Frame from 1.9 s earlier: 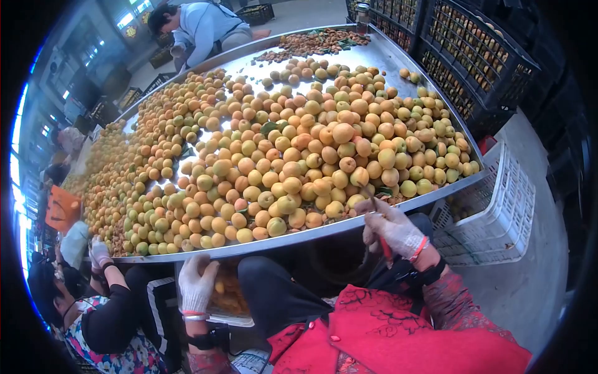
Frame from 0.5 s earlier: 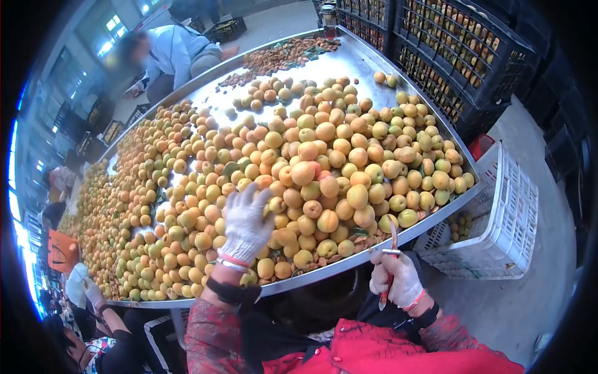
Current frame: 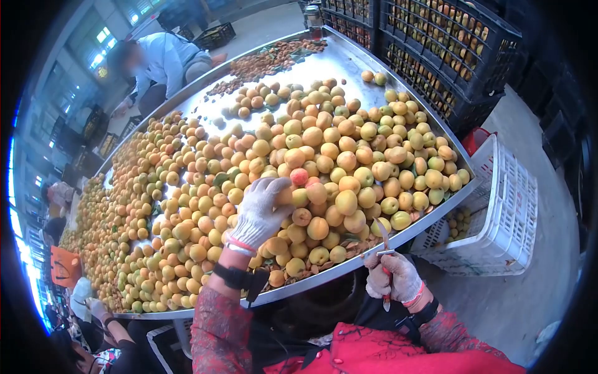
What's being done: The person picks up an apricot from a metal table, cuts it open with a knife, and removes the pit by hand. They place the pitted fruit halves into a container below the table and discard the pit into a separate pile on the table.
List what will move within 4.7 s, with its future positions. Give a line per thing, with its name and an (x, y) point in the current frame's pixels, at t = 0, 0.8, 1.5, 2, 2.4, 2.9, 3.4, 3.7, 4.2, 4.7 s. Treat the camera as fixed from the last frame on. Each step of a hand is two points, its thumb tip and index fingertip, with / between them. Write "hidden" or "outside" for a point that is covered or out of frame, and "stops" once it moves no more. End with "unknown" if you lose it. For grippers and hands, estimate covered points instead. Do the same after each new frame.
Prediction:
red-handled curved knife: (387, 258) (308, 264) (283, 280) (270, 277) (286, 255) (254, 273) (255, 267) (249, 270) (257, 268) (252, 270)
yellow-orange apricot: (283, 196) (268, 260) (268, 273) (265, 269) (272, 259) (281, 241) (236, 259) (238, 258) (229, 263) (233, 260)
left hand: (290, 207)/(286, 181) (237, 253)/(275, 246) (243, 267)/(278, 262) (245, 261)/(269, 260) (257, 256)/(272, 250) (282, 252)/(278, 241) (210, 253)/(239, 244) (211, 254)/(241, 246) (209, 258)/(240, 253) (219, 257)/(242, 247)
right hand: (388, 256)/(371, 265) (298, 278)/(304, 274) (275, 291)/(282, 283) (263, 286)/(278, 283) (282, 267)/(288, 272) (260, 276)/(258, 288) (255, 281)/(264, 276) (248, 281)/(255, 274) (257, 279)/(257, 263) (247, 281)/(259, 272)

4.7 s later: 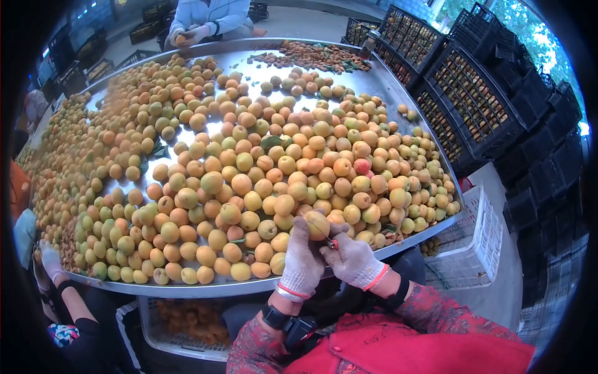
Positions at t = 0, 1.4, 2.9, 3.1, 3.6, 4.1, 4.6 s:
red-handled curved knife: (329, 239) (331, 234) (334, 232) (332, 235) (327, 244) (337, 239) (373, 217)
yellow-orange apricot: (316, 225) (317, 225) (315, 224) (313, 224) (318, 229) (329, 229) (335, 227)
left hand: (304, 219)/(325, 213) (316, 224)/(319, 207) (320, 224)/(318, 213) (320, 221)/(318, 218) (326, 228)/(324, 216) (336, 236)/(335, 218) (340, 233)/(337, 213)
right hand: (321, 252)/(334, 243) (326, 250)/(336, 244) (329, 241)/(325, 231) (326, 245)/(322, 243) (330, 250)/(329, 263) (333, 253)/(332, 246) (356, 227)/(357, 221)

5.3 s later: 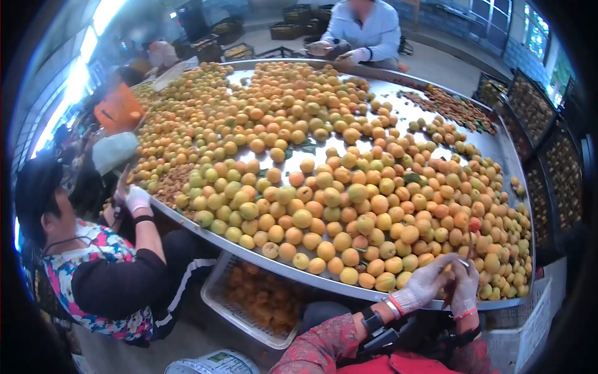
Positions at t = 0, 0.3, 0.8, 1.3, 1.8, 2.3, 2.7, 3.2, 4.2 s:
red-handled curved knife: (468, 260) (465, 265) (451, 275) (471, 276) (473, 267) (516, 256) (509, 263) (496, 271) (464, 265)
yellow-orange apricot: (450, 271) (446, 273) (440, 268) (443, 274) (439, 265) (446, 278) (450, 283) (445, 286) (447, 270)
left hand: (448, 274)/(454, 255) (444, 270)/(451, 262) (430, 257)/(443, 260) (429, 250)/(443, 260) (422, 249)/(441, 252) (450, 276)/(453, 262) (454, 287)/(458, 266) (450, 292)/(453, 276) (441, 270)/(448, 259)
right hand: (455, 262)/(454, 260) (450, 267)/(450, 264) (442, 274)/(449, 266) (461, 278)/(456, 268) (459, 270)/(460, 260) (504, 246)/(498, 244) (494, 252)/(492, 245) (491, 266)/(483, 258) (449, 272)/(451, 266)

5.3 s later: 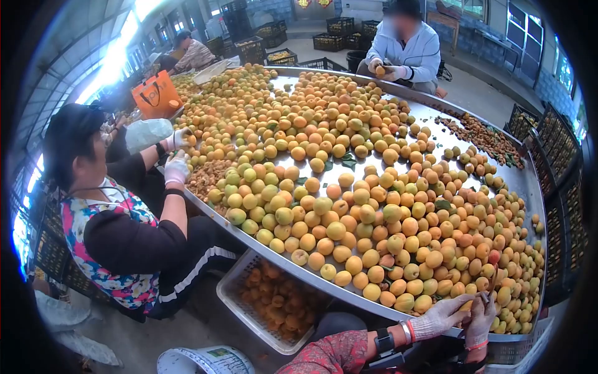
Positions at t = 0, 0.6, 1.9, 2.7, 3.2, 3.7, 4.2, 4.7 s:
red-handled curved knife: (489, 294) (492, 295) (482, 302) (489, 300) (518, 301) (510, 299) (509, 298) (496, 306)
yellow-orange apricot: (467, 308) (468, 303) (464, 308) (464, 308) (461, 315) (458, 316) (458, 320) (459, 325)
left hand: (467, 312)/(474, 297) (466, 307)/(469, 300) (466, 320)/(468, 305) (462, 317)/(470, 294) (464, 323)/(464, 308) (462, 324)/(465, 307) (462, 330)/(465, 310) (459, 337)/(470, 316)
right hand: (477, 299)/(476, 299) (480, 296)/(481, 293) (470, 305)/(470, 302) (483, 296)/(479, 297) (507, 291)/(510, 283) (500, 291)/(503, 284) (503, 289)/(497, 288) (503, 294)/(494, 298)

